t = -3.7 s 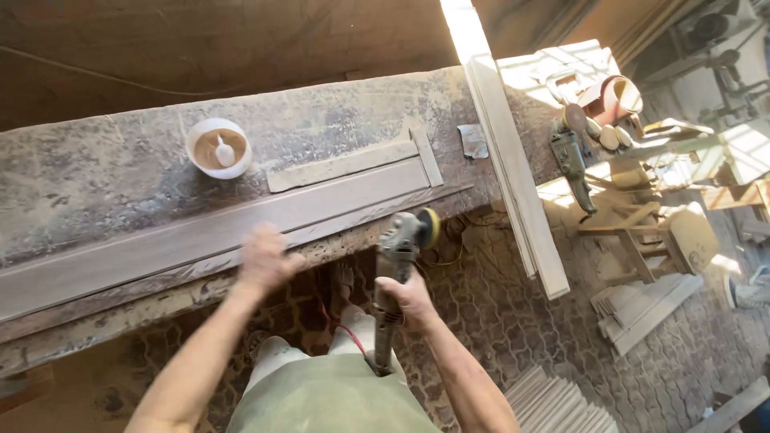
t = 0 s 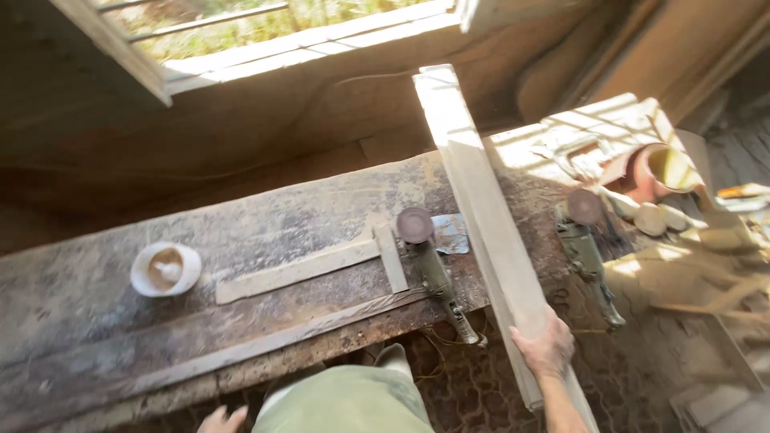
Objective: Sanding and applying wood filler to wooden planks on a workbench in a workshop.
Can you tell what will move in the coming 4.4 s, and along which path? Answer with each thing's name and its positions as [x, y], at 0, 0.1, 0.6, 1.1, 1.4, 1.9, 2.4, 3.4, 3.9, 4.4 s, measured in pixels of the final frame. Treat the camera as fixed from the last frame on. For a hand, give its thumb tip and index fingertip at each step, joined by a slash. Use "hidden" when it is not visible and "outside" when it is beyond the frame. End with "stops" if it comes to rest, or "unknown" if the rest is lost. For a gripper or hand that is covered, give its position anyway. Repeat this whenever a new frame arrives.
angle grinder with sanding disc: [431, 267] [431, 267] [431, 267] [431, 267] [431, 267] [431, 267] [436, 256] [228, 385] [278, 349] [322, 322]
long pale wooden plank: [499, 241] [497, 239] [144, 357] [136, 350] [145, 343] [141, 348] [184, 338] stops
left hand: [251, 405]/[230, 407] [256, 392]/[244, 393] [134, 394]/[148, 368] [132, 376]/[151, 384] [134, 377]/[120, 386] [147, 377]/[134, 379] outside outside [287, 417]/[297, 429] [321, 380]/[331, 403]
right hand: [513, 332]/[547, 312] [520, 340]/[551, 317] [350, 396]/[348, 346] [293, 331]/[286, 316] [296, 334]/[291, 312] [324, 336]/[331, 312] [417, 265]/[447, 249] [221, 409]/[216, 400] [271, 367]/[274, 355] [306, 340]/[313, 328]

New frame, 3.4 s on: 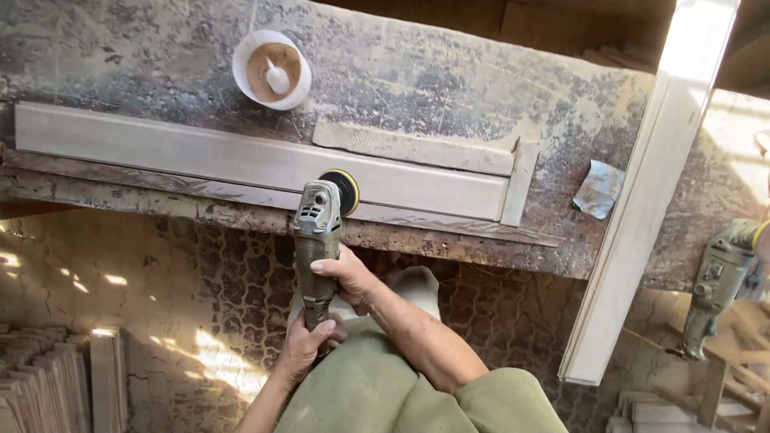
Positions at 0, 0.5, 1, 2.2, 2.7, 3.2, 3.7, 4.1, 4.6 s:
angle grinder with sanding disc: [319, 241] [374, 226] [431, 222] [454, 241] [437, 236] [271, 195] outside [203, 192] [180, 193]
left hand: [335, 326]/[334, 321] [362, 294]/[361, 303] [408, 279]/[404, 299] [419, 294]/[405, 307] [401, 295]/[389, 306] [250, 256]/[249, 281] outside/[46, 245] [185, 262]/[200, 263] [162, 258]/[172, 277]
right hand: [317, 268]/[307, 251] [369, 245]/[369, 230] [414, 236]/[419, 223] [431, 249]/[434, 242] [412, 246]/[414, 237] [257, 212]/[267, 202] outside [173, 212]/[187, 198] [166, 211]/[177, 198]

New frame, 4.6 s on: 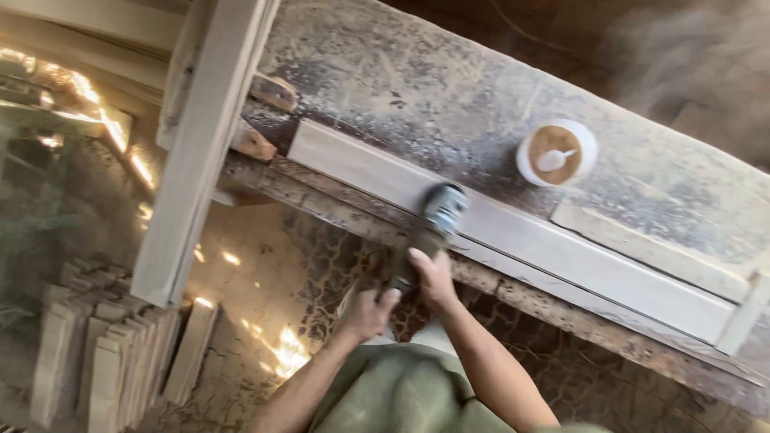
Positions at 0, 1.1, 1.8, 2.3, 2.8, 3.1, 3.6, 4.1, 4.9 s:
angle grinder with sanding disc: [426, 238] [278, 191] [689, 354] [483, 268] [292, 219] [429, 271] [689, 413] outside outside
left hand: [401, 295]/[389, 310] [277, 249]/[296, 274] [648, 392]/[609, 388] [443, 321]/[425, 328] [285, 272]/[295, 302] [404, 332]/[403, 353] outside outside outside
right hand: [411, 252]/[415, 239] [266, 208]/[275, 201] [674, 358]/[660, 349] [461, 280]/[462, 275] [271, 236]/[283, 226] [422, 295]/[421, 281] [686, 422]/[665, 397] outside outside

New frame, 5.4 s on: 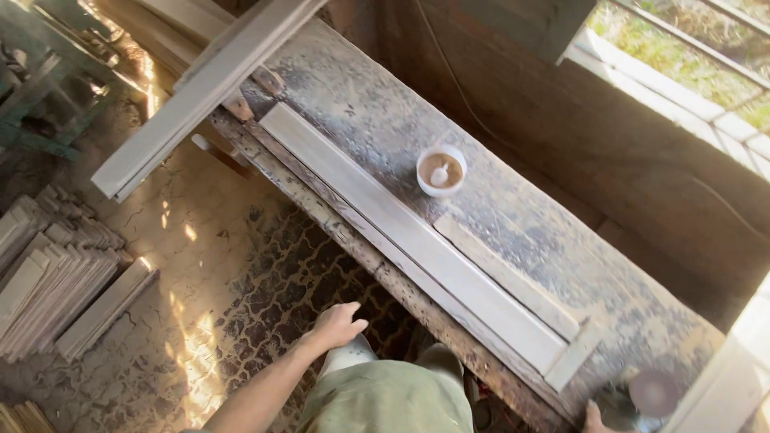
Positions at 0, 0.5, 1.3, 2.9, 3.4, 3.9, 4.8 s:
angle grinder with sanding disc: [632, 403] [615, 419] stops
long pale wooden plank: [415, 238] [398, 224] [339, 250] [184, 126] stops
long pale wooden plank: [734, 373] [734, 373] [734, 373] [734, 373] [734, 373] [734, 373] outside
left hand: [363, 323]/[357, 307] [401, 222]/[401, 208] [317, 223]/[317, 223] [304, 194]/[312, 167] [369, 297]/[382, 266] [446, 397]/[450, 382] outside/[431, 423]
right hand: [590, 391]/[622, 417] [490, 386]/[512, 403] [352, 269]/[356, 261] unknown

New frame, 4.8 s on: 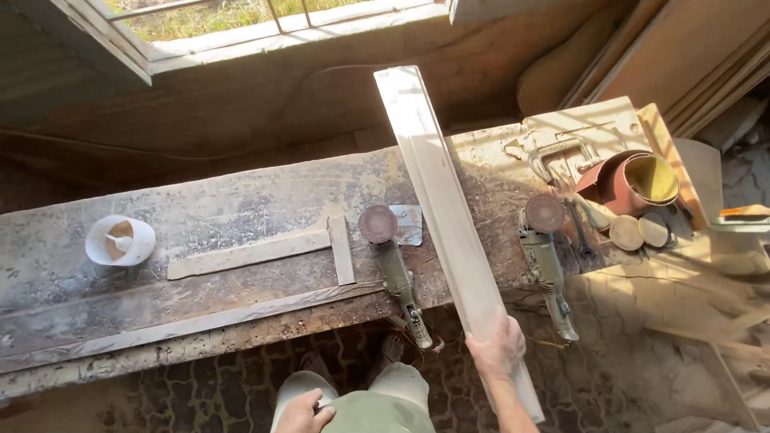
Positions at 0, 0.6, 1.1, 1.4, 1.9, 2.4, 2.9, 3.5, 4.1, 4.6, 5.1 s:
long pale wooden plank: [455, 235] [347, 259] [220, 342] [175, 313] [187, 297] [147, 307] [118, 322] [143, 326] [113, 326] [155, 323] [155, 323]
left hand: [328, 410]/[314, 408] [289, 429]/[285, 421] outside outside outside outside outside outside [96, 357]/[82, 352] [125, 271]/[103, 266] [141, 255]/[138, 249]
right hand: [468, 335]/[500, 306] [441, 408]/[445, 368] [330, 396]/[314, 362] [280, 335]/[254, 303] [263, 298]/[241, 276] [256, 305]/[245, 269] [226, 319]/[219, 288] [159, 345]/[160, 324] outside unknown

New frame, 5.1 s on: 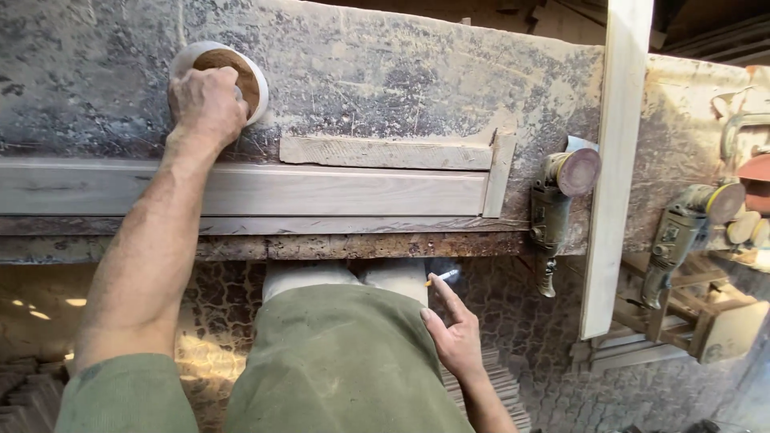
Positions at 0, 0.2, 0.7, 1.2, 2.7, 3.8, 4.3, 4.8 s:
small white glue bottle: [227, 87] [231, 84] [392, 227] [410, 205] [409, 210] [125, 212] [52, 217] outside
lit cigarette: [442, 278] [457, 267] [519, 197] [588, 118] [538, 126] [308, 178] stops
left hand: [237, 102]/[230, 91] [230, 90]/[232, 90] [407, 229]/[393, 230] [422, 210]/[416, 218] [419, 216]/[412, 214] [133, 215]/[131, 220] [62, 220]/[61, 227] outside
right hand: [425, 315]/[432, 277] [439, 297]/[450, 266] [551, 171]/[557, 161] [583, 140]/[587, 128] [540, 149]/[539, 137] [307, 197]/[312, 187] [297, 194]/[307, 182] [299, 195]/[312, 184]

